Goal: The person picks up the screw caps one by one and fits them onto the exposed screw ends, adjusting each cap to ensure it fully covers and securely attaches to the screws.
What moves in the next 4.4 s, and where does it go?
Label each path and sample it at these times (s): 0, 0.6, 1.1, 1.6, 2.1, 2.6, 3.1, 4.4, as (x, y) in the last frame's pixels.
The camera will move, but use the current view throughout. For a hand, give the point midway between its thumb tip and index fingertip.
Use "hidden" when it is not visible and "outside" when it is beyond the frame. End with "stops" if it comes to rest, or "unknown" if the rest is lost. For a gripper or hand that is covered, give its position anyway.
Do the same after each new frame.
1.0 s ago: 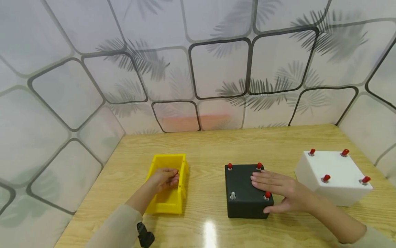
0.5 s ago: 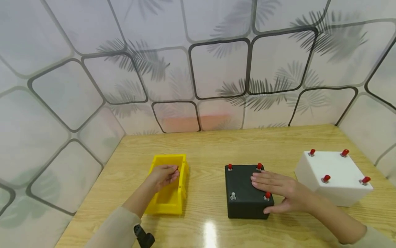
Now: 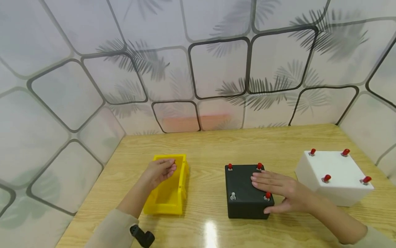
small red screw cap: (174, 162) (180, 163) (189, 167) (201, 169) (211, 172) (223, 180) (233, 188) hidden
left hand: (175, 161) (180, 161) (189, 164) (201, 166) (213, 170) (225, 177) (234, 185) unknown

